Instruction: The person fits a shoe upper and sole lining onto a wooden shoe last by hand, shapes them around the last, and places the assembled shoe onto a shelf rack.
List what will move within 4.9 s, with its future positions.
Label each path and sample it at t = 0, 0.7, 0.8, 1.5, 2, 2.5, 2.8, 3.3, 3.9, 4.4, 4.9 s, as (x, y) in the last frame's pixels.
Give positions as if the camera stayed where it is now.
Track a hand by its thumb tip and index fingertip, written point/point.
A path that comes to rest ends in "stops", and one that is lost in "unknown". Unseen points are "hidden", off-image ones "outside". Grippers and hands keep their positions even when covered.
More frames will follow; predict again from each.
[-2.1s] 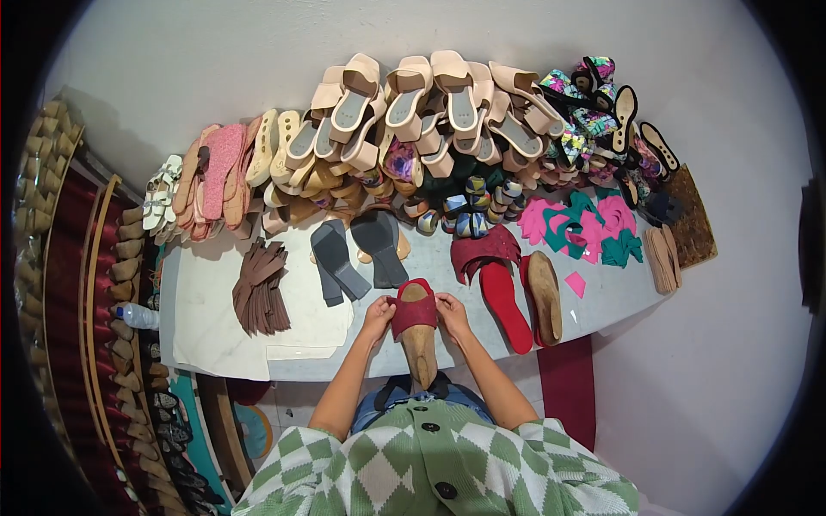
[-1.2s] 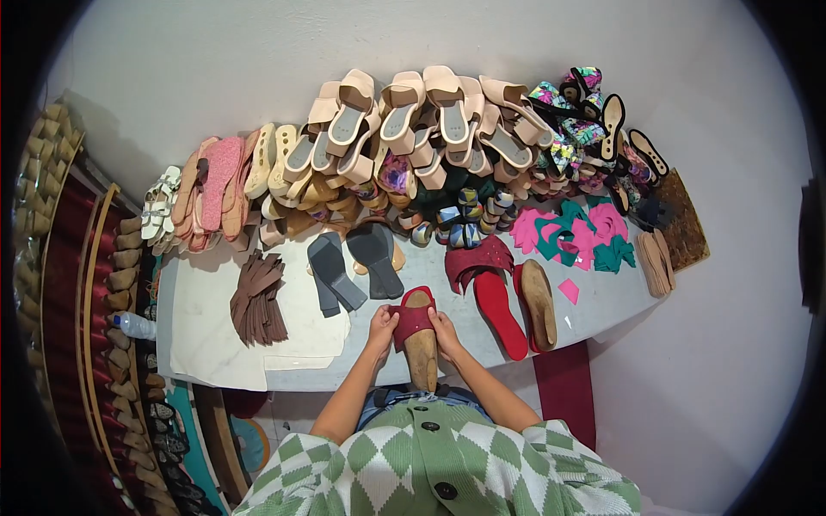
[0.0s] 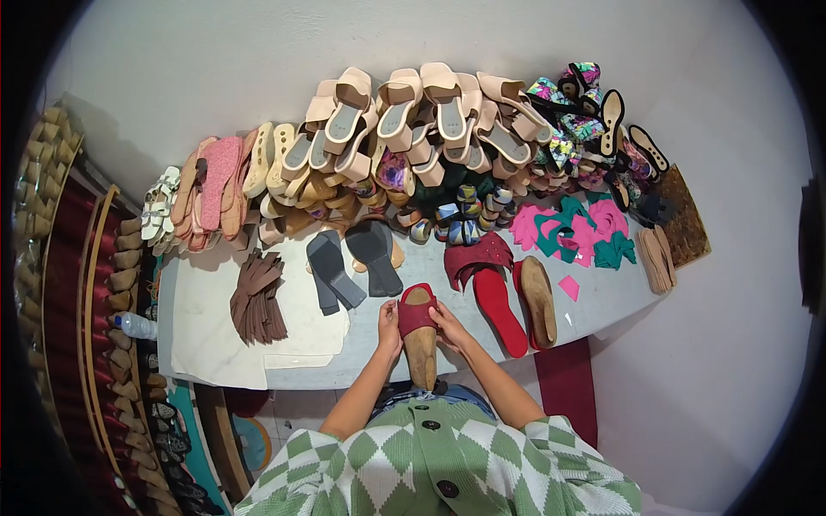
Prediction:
wooden shoe last with maroon upper and red insole: (419, 335) (418, 335) (420, 335) (418, 334) (415, 335) (416, 337) (415, 336) (413, 337) (414, 336) (424, 328) (440, 300)
left hand: (394, 306)/(395, 302) (399, 311)/(403, 307) (401, 311)/(404, 306) (404, 323)/(401, 313) (398, 301)/(404, 303) (402, 303)/(402, 299) (406, 320)/(403, 312) (405, 318)/(400, 314) (408, 318)/(397, 313) (400, 320)/(395, 314) (409, 317)/(412, 312)
right hand: (430, 308)/(426, 301) (427, 306)/(424, 298) (428, 306)/(424, 299) (427, 311)/(428, 298) (428, 297)/(419, 296) (427, 303)/(422, 298) (421, 318)/(416, 310) (421, 327)/(419, 315) (415, 348)/(422, 309) (420, 344)/(440, 306) (436, 334)/(462, 283)

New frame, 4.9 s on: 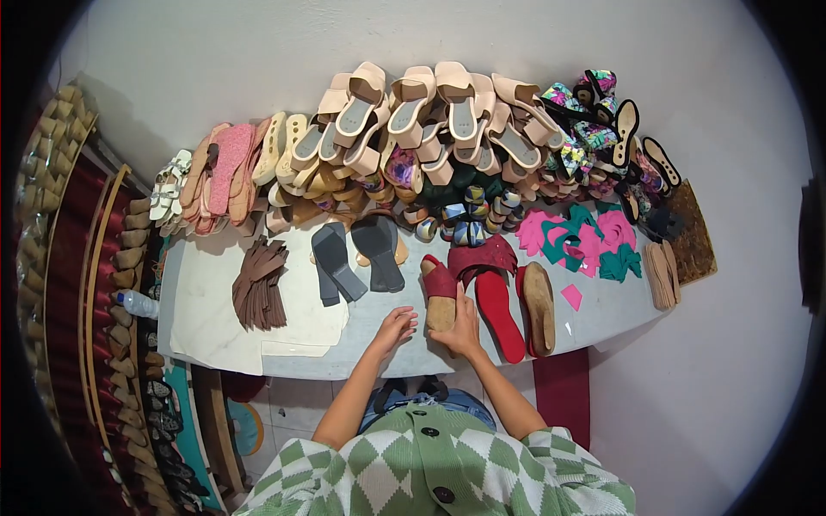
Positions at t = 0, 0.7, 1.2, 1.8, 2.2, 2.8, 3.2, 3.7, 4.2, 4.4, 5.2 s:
wooden shoe last with maroon upper and red insole: (440, 299) (430, 323) (412, 320) (411, 333) (416, 330) stops
left hand: (408, 314)/(411, 309) (412, 318)/(412, 313) (403, 307)/(397, 298) (397, 322)/(399, 308) (406, 316)/(407, 296) (407, 307)/(395, 285) (412, 308)/(399, 286) stops
right hand: (433, 333)/(463, 284) (438, 353)/(454, 326) (431, 357)/(445, 323) (435, 318)/(433, 310) (422, 298)/(418, 290) (431, 287)/(428, 290) (433, 299)/(432, 290) (447, 307)/(447, 299) (442, 313)/(445, 306) (437, 313)/(441, 308) (435, 317)/(429, 298)

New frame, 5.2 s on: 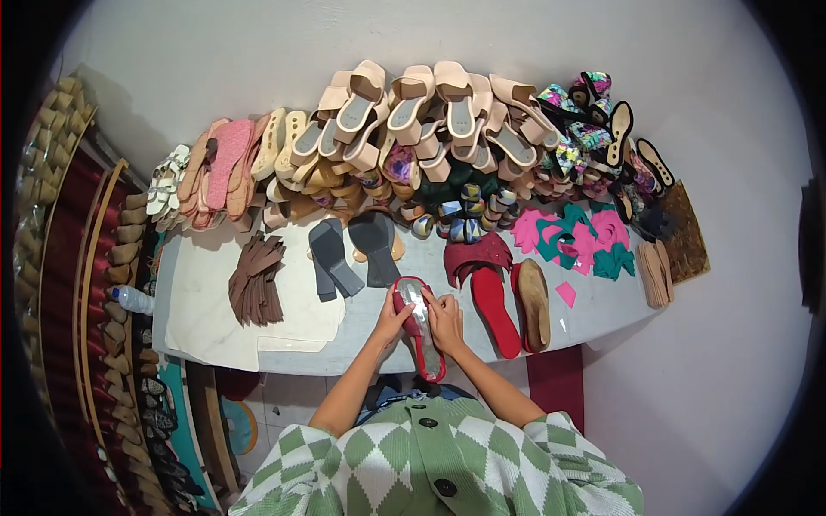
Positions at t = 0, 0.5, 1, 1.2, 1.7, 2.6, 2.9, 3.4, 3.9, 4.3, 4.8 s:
wooden shoe last with maroon upper and red insole: (418, 326) (417, 329) (422, 327) (421, 327) (425, 327) (382, 318) (373, 318) (363, 325) (373, 331) stops
black rubber outsole: (376, 248) (376, 248) (376, 248) (376, 248) (376, 248) (376, 248) (374, 245) (373, 292) (375, 318) stops
left hand: (413, 306)/(401, 284) (415, 308)/(402, 282) (424, 323)/(407, 281) (423, 323)/(406, 281) (406, 293)/(411, 283) (353, 291)/(352, 280) (338, 298)/(337, 288) (332, 298)/(334, 287) (337, 296)/(340, 284) stops
right hand: (432, 311)/(427, 292) (431, 310)/(426, 291) (438, 306)/(433, 287) (437, 305)/(432, 286) (443, 295)/(436, 290) (395, 273)/(395, 272) (387, 272)/(399, 260) (399, 318)/(396, 317) (402, 343)/(397, 338) (395, 344)/(392, 341) (395, 348)/(399, 342)

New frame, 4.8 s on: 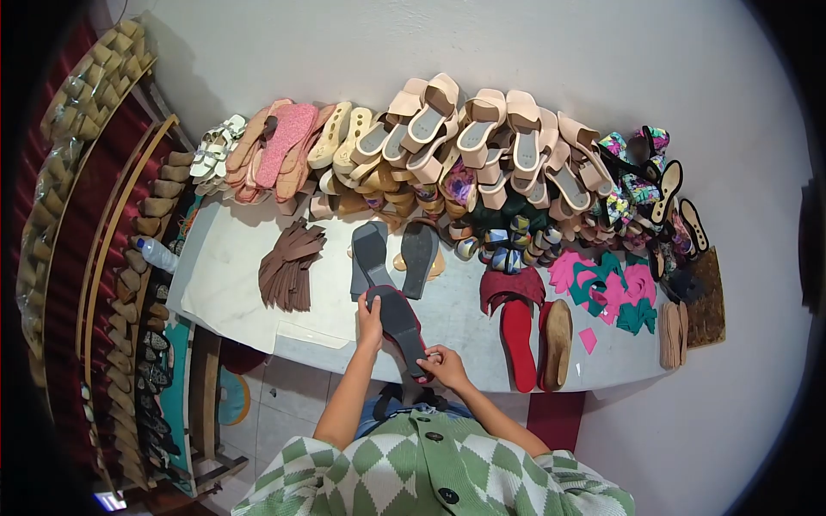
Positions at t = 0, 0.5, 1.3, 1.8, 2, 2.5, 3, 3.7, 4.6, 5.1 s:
right hand: (418, 361)/(423, 357) (427, 359)/(431, 349) (418, 311)/(419, 312) (421, 309)/(423, 312) (420, 323)/(423, 330) (422, 322)/(424, 330) (414, 297)/(412, 311) (408, 282)/(408, 302) (393, 275)/(399, 292) (381, 267)/(390, 284)

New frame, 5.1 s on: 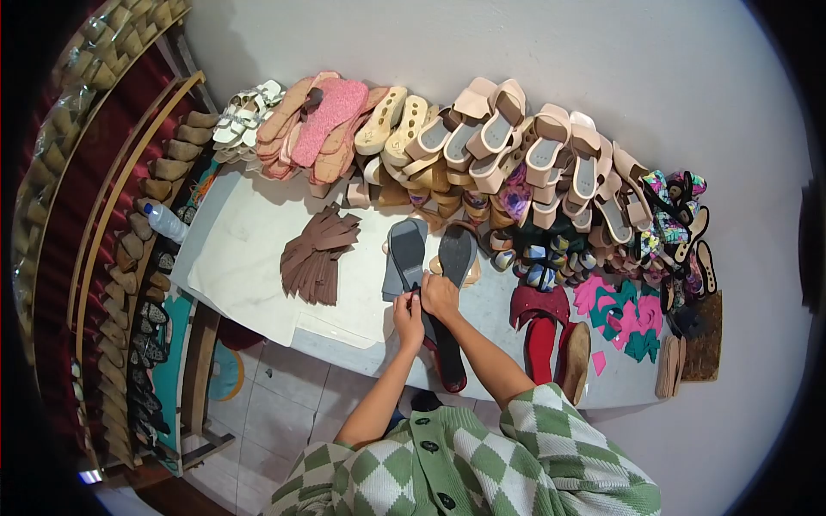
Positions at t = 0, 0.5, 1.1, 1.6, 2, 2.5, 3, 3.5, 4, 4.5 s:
wooden shoe last with maroon upper and red insole: (440, 341) (438, 341) (432, 339) (432, 332) (434, 338) (447, 342) (473, 338) (480, 331) (491, 337) (493, 328)
black rubber outsole: (440, 335) (436, 332) (435, 333) (433, 327) (435, 333) (449, 339) (475, 332) (478, 324) (490, 330) (493, 323)
patterned block heel: (547, 279) (547, 279) (547, 279) (547, 279) (547, 279) (547, 279) (547, 279) (549, 280) (546, 281) (552, 301)
left hand: (415, 296)/(414, 296) (413, 297)/(414, 297) (405, 297)/(405, 299) (426, 278)/(418, 296) (415, 280)/(408, 296) (418, 290)/(412, 304) (442, 298)/(437, 310) (441, 296)/(437, 307) (459, 307)/(455, 299) (495, 336)/(493, 311)
right hand: (425, 272)/(430, 289) (450, 304)/(449, 311) (452, 335)/(455, 339) (450, 333)/(454, 339) (449, 345)/(459, 340) (470, 379)/(481, 348) (503, 361)/(503, 330) (550, 286)/(566, 277) (544, 287)/(563, 274) (571, 304)/(558, 298)

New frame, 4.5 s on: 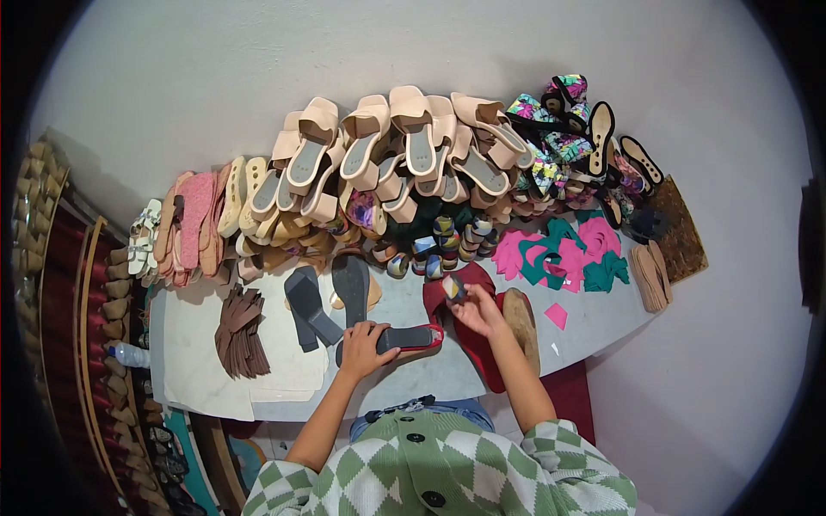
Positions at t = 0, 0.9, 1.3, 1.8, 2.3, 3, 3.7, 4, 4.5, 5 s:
patterned block heel: (453, 288) (450, 330) (436, 336) (435, 334) (435, 333) (437, 335) (434, 336) stops
left hand: (397, 351)/(386, 327) (410, 355)/(397, 335) (416, 354)/(411, 330) (432, 348)/(426, 321) (431, 349)/(427, 321) (431, 349)/(426, 324) (427, 344)/(417, 326) (425, 343)/(404, 338) stops
right hand: (467, 286)/(452, 285) (452, 328)/(451, 322) (441, 335)/(445, 329) (440, 332)/(442, 327) (441, 331)/(442, 328) (447, 318)/(441, 323) (441, 310)/(433, 325) (443, 315)/(437, 326) (439, 318)/(436, 325) (430, 321)/(428, 331)

